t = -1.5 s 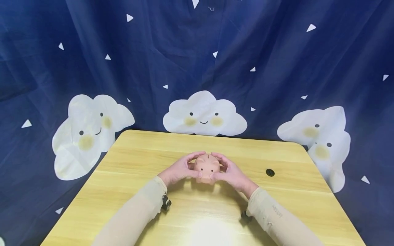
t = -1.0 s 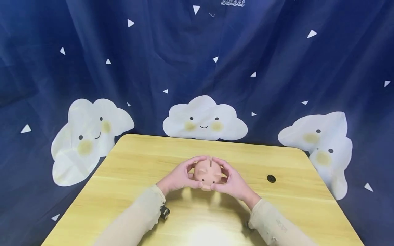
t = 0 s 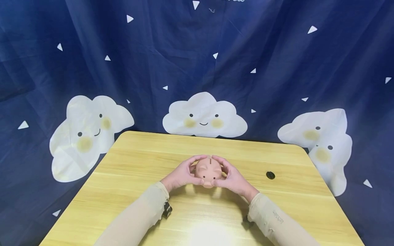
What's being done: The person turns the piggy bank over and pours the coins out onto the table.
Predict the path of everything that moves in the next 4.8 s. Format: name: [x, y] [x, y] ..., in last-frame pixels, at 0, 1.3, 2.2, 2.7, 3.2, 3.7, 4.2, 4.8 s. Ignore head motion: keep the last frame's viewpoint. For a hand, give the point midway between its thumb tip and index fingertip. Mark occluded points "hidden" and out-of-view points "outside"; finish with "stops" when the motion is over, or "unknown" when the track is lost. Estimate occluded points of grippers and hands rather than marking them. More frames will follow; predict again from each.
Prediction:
pink piggy bank: [208, 172] [207, 172] [207, 172] [206, 172] [206, 172] [211, 156] [210, 172] [208, 171]
left hand: [204, 170] [203, 169] [203, 169] [203, 169] [203, 169] [206, 156] [206, 170] [204, 168]
right hand: [211, 170] [209, 169] [209, 169] [209, 169] [209, 169] [214, 157] [212, 170] [210, 168]

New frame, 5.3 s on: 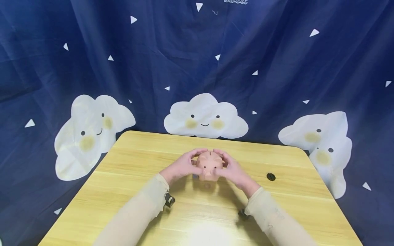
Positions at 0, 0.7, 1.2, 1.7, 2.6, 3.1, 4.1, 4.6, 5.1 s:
pink piggy bank: [209, 166] [209, 169] [208, 170] [208, 171] [214, 148] [209, 170] [209, 172] [211, 169] [214, 154]
left hand: [206, 161] [206, 165] [205, 166] [204, 165] [208, 149] [206, 166] [205, 168] [207, 161] [210, 154]
right hand: [212, 161] [212, 165] [211, 166] [211, 166] [217, 149] [212, 166] [212, 167] [214, 162] [217, 154]

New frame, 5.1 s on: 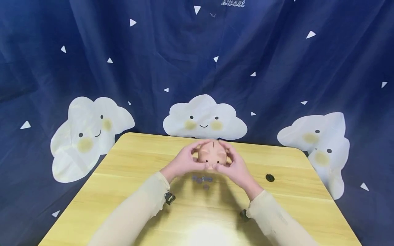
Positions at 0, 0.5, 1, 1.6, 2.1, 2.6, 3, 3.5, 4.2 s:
pink piggy bank: [212, 155] [210, 170] [211, 157] [208, 174] [207, 174] [209, 174] [209, 176] [208, 177] [208, 173]
left hand: [209, 155] [206, 169] [207, 158] [205, 172] [205, 170] [205, 168] [205, 173] [207, 173] [205, 170]
right hand: [216, 155] [212, 169] [214, 159] [210, 173] [210, 172] [212, 169] [211, 173] [210, 173] [210, 169]

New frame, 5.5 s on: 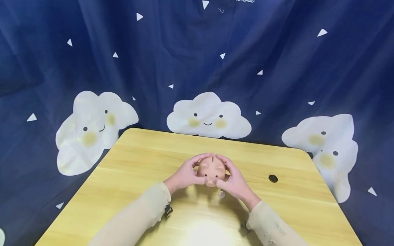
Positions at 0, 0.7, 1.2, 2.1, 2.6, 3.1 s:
pink piggy bank: [212, 171] [217, 157] [212, 172] [211, 174] [212, 168] [212, 157]
left hand: [209, 167] [213, 158] [210, 169] [209, 170] [210, 165] [210, 154]
right hand: [214, 168] [219, 159] [215, 169] [214, 171] [215, 165] [214, 154]

